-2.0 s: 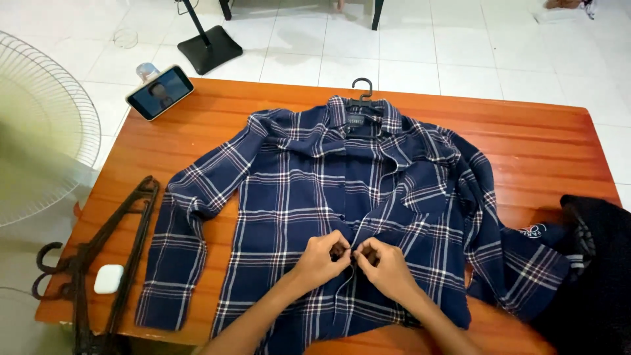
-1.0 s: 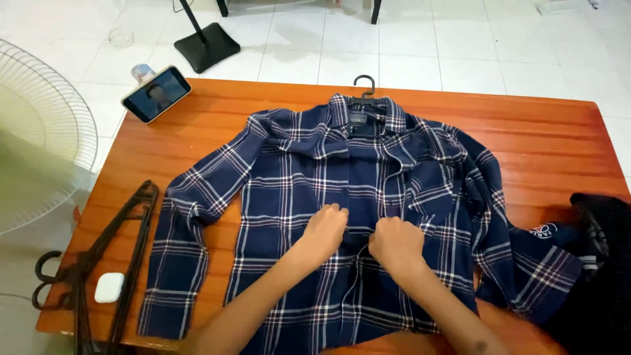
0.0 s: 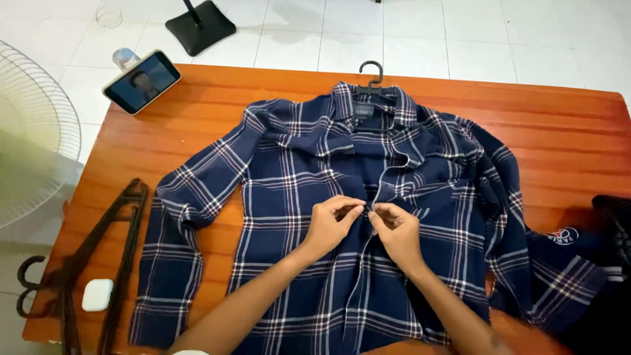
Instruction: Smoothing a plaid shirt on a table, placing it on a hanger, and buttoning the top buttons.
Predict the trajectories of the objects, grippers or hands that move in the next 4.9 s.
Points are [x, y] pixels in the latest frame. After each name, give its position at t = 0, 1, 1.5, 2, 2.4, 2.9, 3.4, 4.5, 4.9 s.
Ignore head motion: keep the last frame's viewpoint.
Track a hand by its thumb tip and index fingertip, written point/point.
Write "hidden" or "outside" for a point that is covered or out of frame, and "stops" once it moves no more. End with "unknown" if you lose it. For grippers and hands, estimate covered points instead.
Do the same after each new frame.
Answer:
left hand: [361, 209]/[362, 203] [359, 207]/[361, 202] [362, 211]/[362, 205] [360, 210]/[361, 206] [360, 209]/[361, 204] [360, 211]/[362, 207] [360, 212]/[361, 206] [359, 210]/[359, 206] [362, 231]/[362, 226]
right hand: [371, 214]/[370, 209] [365, 214]/[366, 215] [370, 215]/[368, 211] [373, 214]/[370, 208] [370, 216]/[369, 208] [369, 218]/[368, 211] [368, 216]/[365, 212] [366, 216]/[366, 214] [369, 226]/[367, 231]

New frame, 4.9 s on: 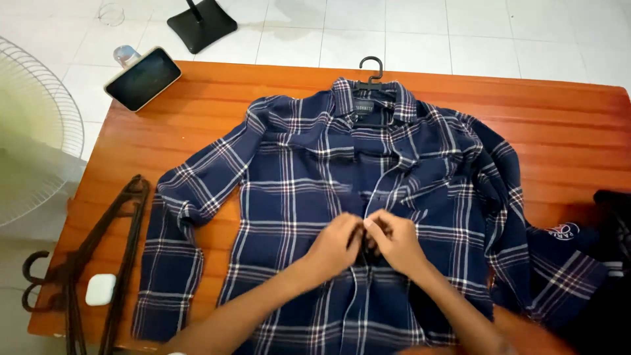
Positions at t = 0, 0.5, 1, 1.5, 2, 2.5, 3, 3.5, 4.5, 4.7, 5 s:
left hand: [360, 228]/[360, 223] [358, 192]/[351, 188] [343, 210]/[341, 207] [359, 196]/[359, 191] [358, 192]/[361, 186] [357, 194]/[361, 189] [359, 196]/[362, 190] [357, 196]/[356, 190] stops
right hand: [368, 223]/[366, 228] [377, 206]/[397, 206] [384, 199]/[395, 204] [375, 194]/[369, 201] [369, 201]/[370, 201] [369, 202]/[368, 198] [368, 203]/[367, 202] [363, 201]/[364, 200] stops

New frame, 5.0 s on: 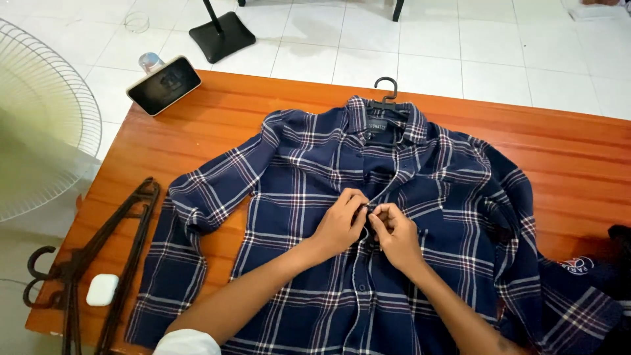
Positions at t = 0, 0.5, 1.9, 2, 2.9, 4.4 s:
navy plaid shirt: [367, 222] [369, 226] [368, 222] [368, 218] [373, 218] [368, 209]
left hand: [364, 209]/[365, 202] [372, 224]/[374, 218] [375, 223]/[373, 220] [377, 220]/[375, 218] [373, 192]/[370, 188] [376, 177]/[376, 175]
right hand: [371, 217]/[373, 217] [382, 202]/[386, 212] [393, 203]/[393, 200] [393, 202]/[393, 200] [398, 198]/[396, 197] [385, 185]/[387, 182]

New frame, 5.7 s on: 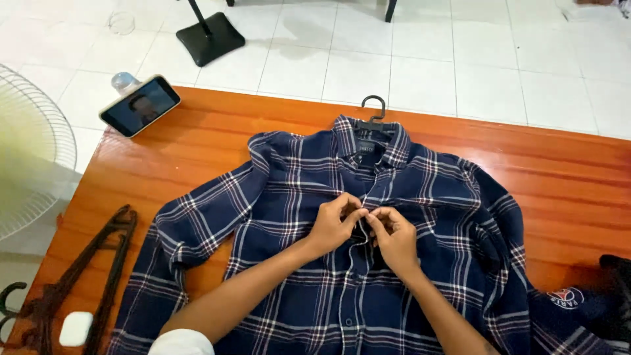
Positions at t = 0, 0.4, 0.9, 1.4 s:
left hand: [364, 211]/[359, 209] [367, 213]/[363, 208] [345, 189]/[350, 180] [343, 189]/[343, 185]
right hand: [370, 218]/[369, 218] [375, 216]/[374, 218] [364, 216]/[366, 198] [363, 200]/[375, 195]

